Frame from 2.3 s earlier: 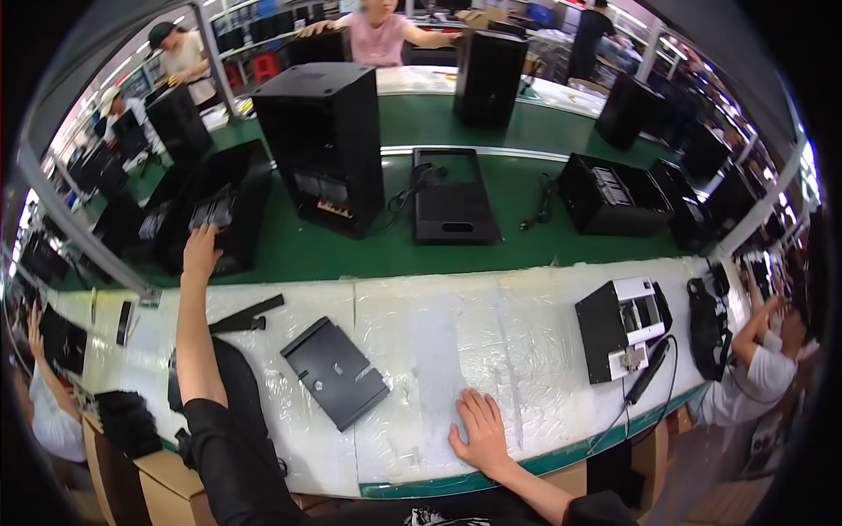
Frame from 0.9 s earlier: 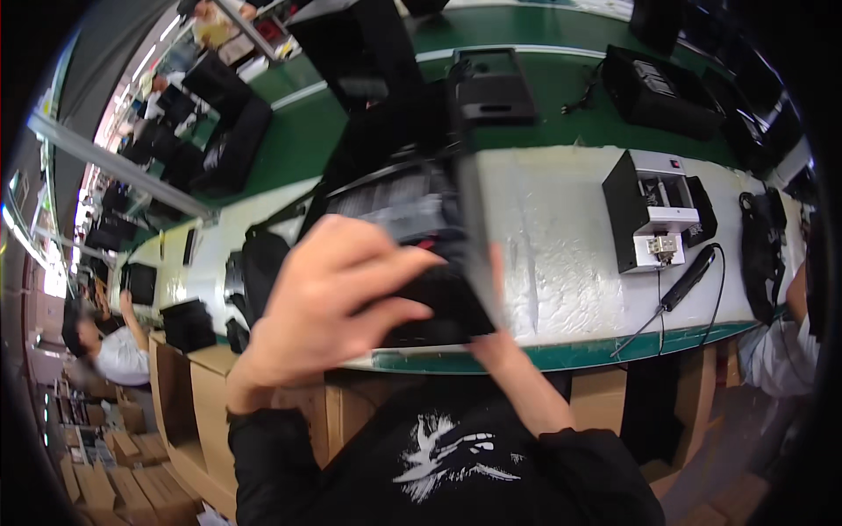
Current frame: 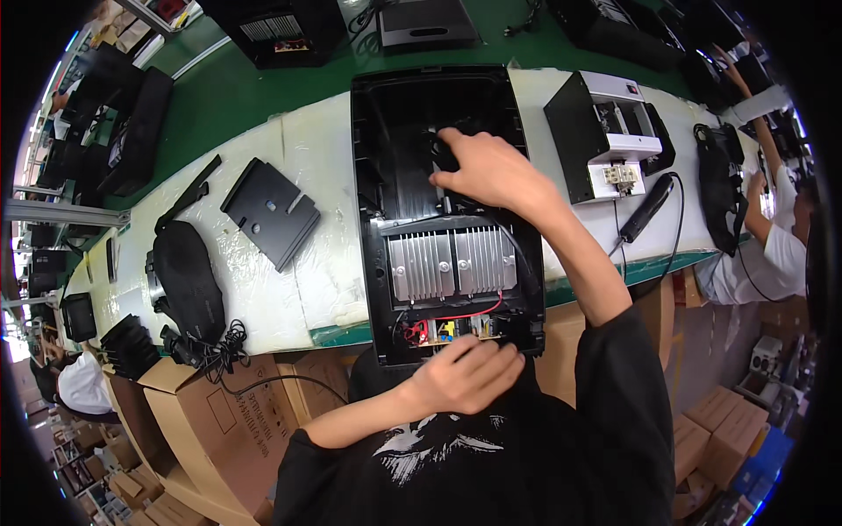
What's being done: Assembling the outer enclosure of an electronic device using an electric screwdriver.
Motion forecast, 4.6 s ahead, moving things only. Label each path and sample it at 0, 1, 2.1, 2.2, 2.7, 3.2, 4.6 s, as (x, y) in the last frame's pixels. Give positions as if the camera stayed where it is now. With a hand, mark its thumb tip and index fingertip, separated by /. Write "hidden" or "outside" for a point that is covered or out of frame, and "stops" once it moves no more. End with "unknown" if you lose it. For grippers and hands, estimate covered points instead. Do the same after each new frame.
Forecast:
black plastic divider panel: (270, 213) (270, 213) (270, 213) (270, 213) (270, 213) (225, 182) (445, 148)
bundled black power cord: (445, 171) (545, 338) (551, 339) (537, 328) (545, 325) hidden hidden
left hand: (502, 367)/(516, 357) (515, 332)/(546, 317) (514, 333)/(517, 325) (507, 335)/(513, 325) (317, 230)/(287, 199) (168, 258)/(189, 258) (371, 212)/(354, 157)
right hand: (438, 176)/(445, 138) (594, 335)/(613, 308) (546, 332)/(567, 336) (540, 333)/(555, 333) (551, 330)/(562, 322) (555, 281)/(536, 268) (532, 158)/(524, 136)

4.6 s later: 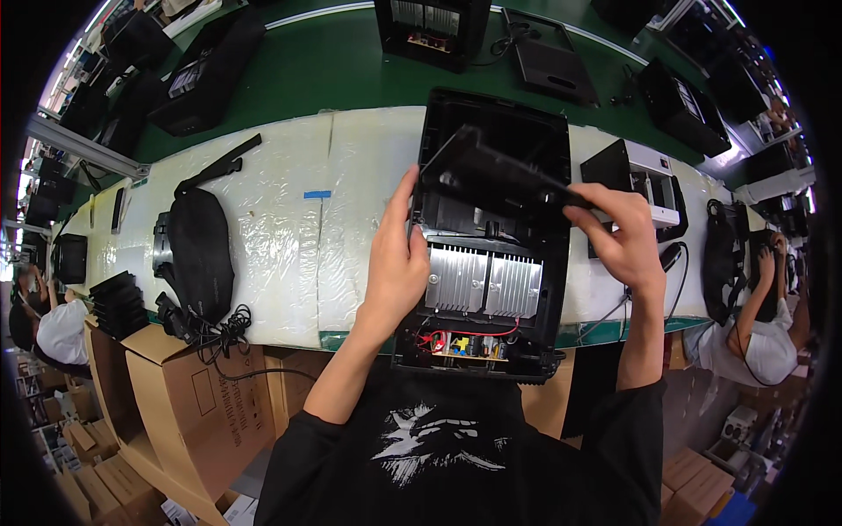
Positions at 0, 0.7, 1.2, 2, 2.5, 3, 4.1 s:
black plastic divider panel: (500, 184) (492, 196) (471, 212) (484, 219) (485, 220) (490, 217) (497, 209)
black electric screwdriver: (668, 259) (668, 259) (668, 259) (651, 272) (733, 300) (752, 322) (754, 475)
left hand: (415, 228)/(413, 172) (416, 233)/(418, 183) (414, 235)/(409, 177) (409, 236)/(416, 184) (404, 286)/(398, 219) (414, 288)/(408, 224) (420, 270)/(422, 211)
right hand: (576, 211)/(574, 190) (571, 214)/(564, 194) (532, 221)/(525, 207) (670, 248)/(670, 271) (741, 299)/(736, 277) (762, 374)/(742, 296) unknown

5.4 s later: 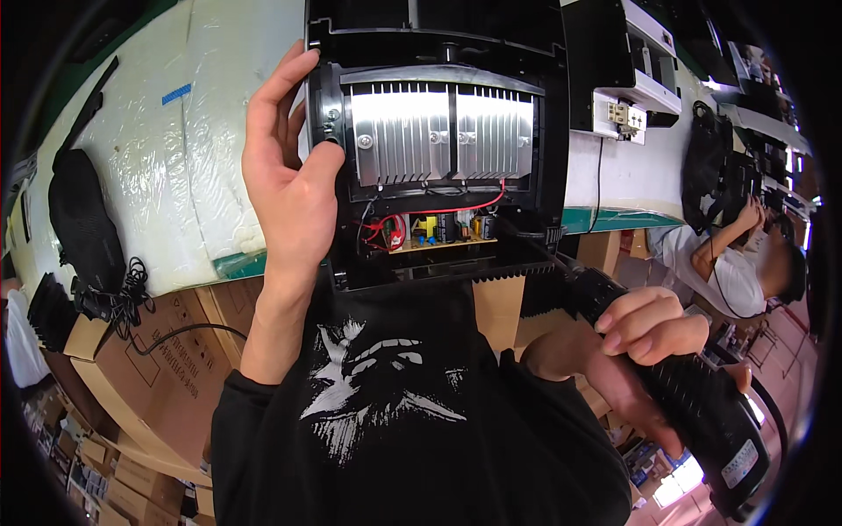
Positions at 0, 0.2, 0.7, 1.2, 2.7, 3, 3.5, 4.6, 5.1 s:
black device enclosure with heat sinks: (441, 112) (442, 116) (445, 106) (443, 94) hidden (413, 96) (417, 99) (399, 105) (377, 98)
black plastic divider panel: (445, 34) (446, 35) (448, 36) (447, 38) hidden (416, 36) (421, 42) (415, 41) (398, 41)
black electric screwdriver: (671, 375) (676, 369) (694, 375) (754, 318) (686, 492) (543, 473) (508, 425) (435, 444) (347, 455)
right hand: (660, 474)/(763, 371) (665, 470)/(766, 358) (686, 474)/(785, 363) (747, 392)/(772, 298) outside outside/(571, 519) (453, 459)/(475, 466) (370, 440)/(388, 444) (363, 505)/(347, 447)

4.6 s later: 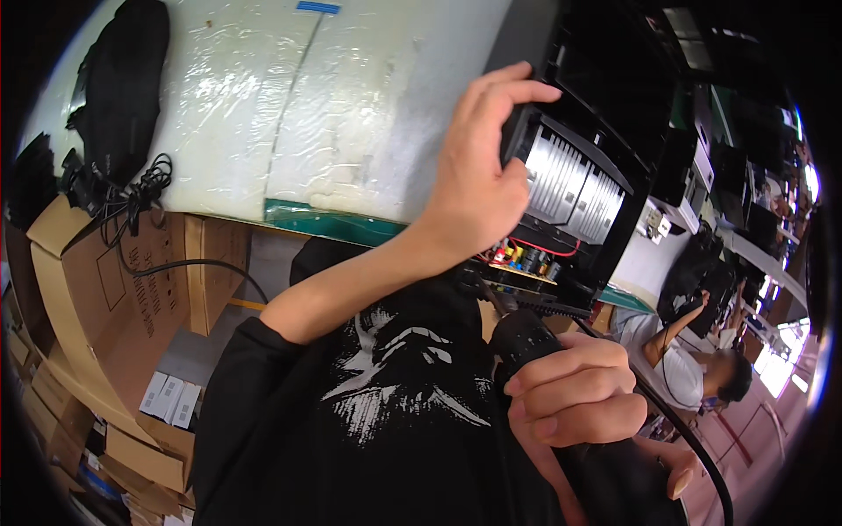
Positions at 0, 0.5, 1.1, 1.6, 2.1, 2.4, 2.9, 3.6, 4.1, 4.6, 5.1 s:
black device enclosure with heat sinks: (572, 160) (569, 149) (539, 159) (520, 153) (552, 214) (546, 201) (520, 191) (498, 189) (490, 193) hidden hidden
black plastic divider panel: (605, 126) (599, 120) (588, 139) (519, 143) (594, 237) (556, 220) (526, 214) (504, 234) (492, 250) hidden hidden
black electric screwdriver: (579, 414) (582, 411) (705, 444) (719, 359) (762, 218) (754, 298) (721, 420) (685, 445) (695, 365) (685, 346) (684, 351)
left hand: (498, 153)/(549, 95) (499, 153)/(543, 87) (470, 78)/(550, 43) (600, 92)/(608, 124) (603, 199)/(633, 222) (470, 227)/(528, 123) (445, 240)/(469, 130) (440, 254)/(439, 138) (431, 262)/(422, 144) unknown
right hand: (499, 421)/(532, 421) (556, 463)/(638, 383) (691, 496)/(725, 444) (717, 390)/(725, 322) (786, 228)/(765, 210) (779, 327)/(762, 274) (717, 494)/(728, 456) (691, 487)/(689, 472) (696, 389)/(692, 388) (698, 390)/(684, 370) (692, 408)/(681, 374)

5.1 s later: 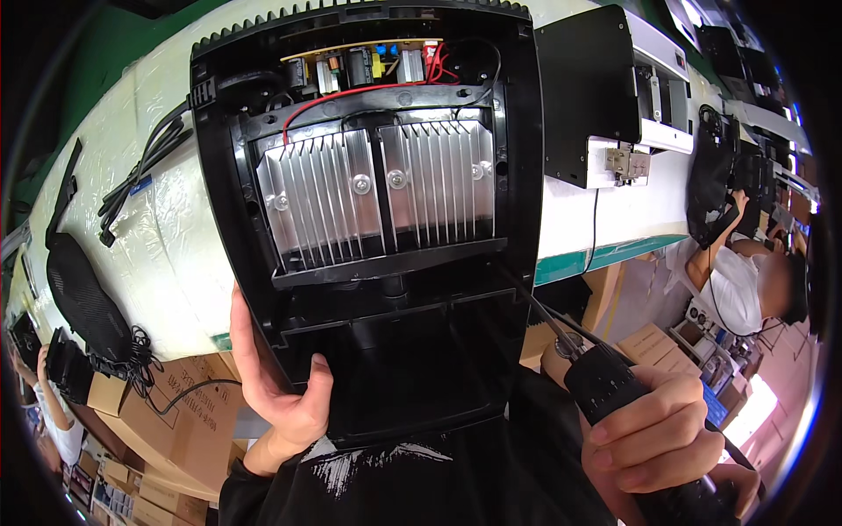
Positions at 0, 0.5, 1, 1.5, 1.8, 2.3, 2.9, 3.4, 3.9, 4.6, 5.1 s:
black plastic divider panel: hidden hidden hidden hidden hidden (402, 311) (403, 299) (395, 279) (394, 277) (399, 281) (397, 293)
black electric screwdriver: (642, 437) (639, 432) (642, 431) (637, 430) (641, 428) (619, 424) (640, 431) (736, 452) (772, 310) hidden hidden
right hand: outside/(628, 473) outside/(655, 486) outside/(730, 494) (594, 484)/(609, 459) (605, 474)/(627, 453) (582, 513)/(626, 452) outside/(748, 459) (704, 524)/(742, 470) (779, 380)/(780, 277) unknown

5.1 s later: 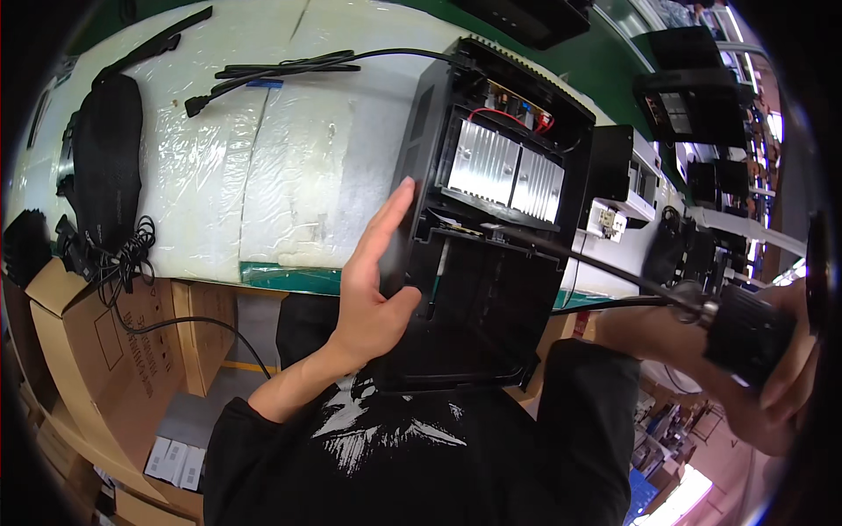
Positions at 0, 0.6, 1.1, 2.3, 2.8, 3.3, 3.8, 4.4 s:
black device enclosure with heat sinks: (487, 221) (492, 209) (485, 205) (470, 212) (516, 166) (508, 166) (512, 178) (492, 183)
black plastic divider panel: (487, 245) (482, 239) (454, 239) (475, 235) (516, 167) (507, 163) (513, 170) (501, 160)
black electric screwdriver: (763, 345) (651, 250) (591, 249) (703, 332) (710, 358) (717, 277) (705, 258) (678, 397)
left hand: (401, 288)/(404, 188) (402, 289)/(414, 193) (404, 293)/(412, 194) (410, 283)/(425, 198) (425, 204)/(440, 114) (418, 201)/(432, 107) (425, 193)/(444, 108) (412, 191)/(431, 108)

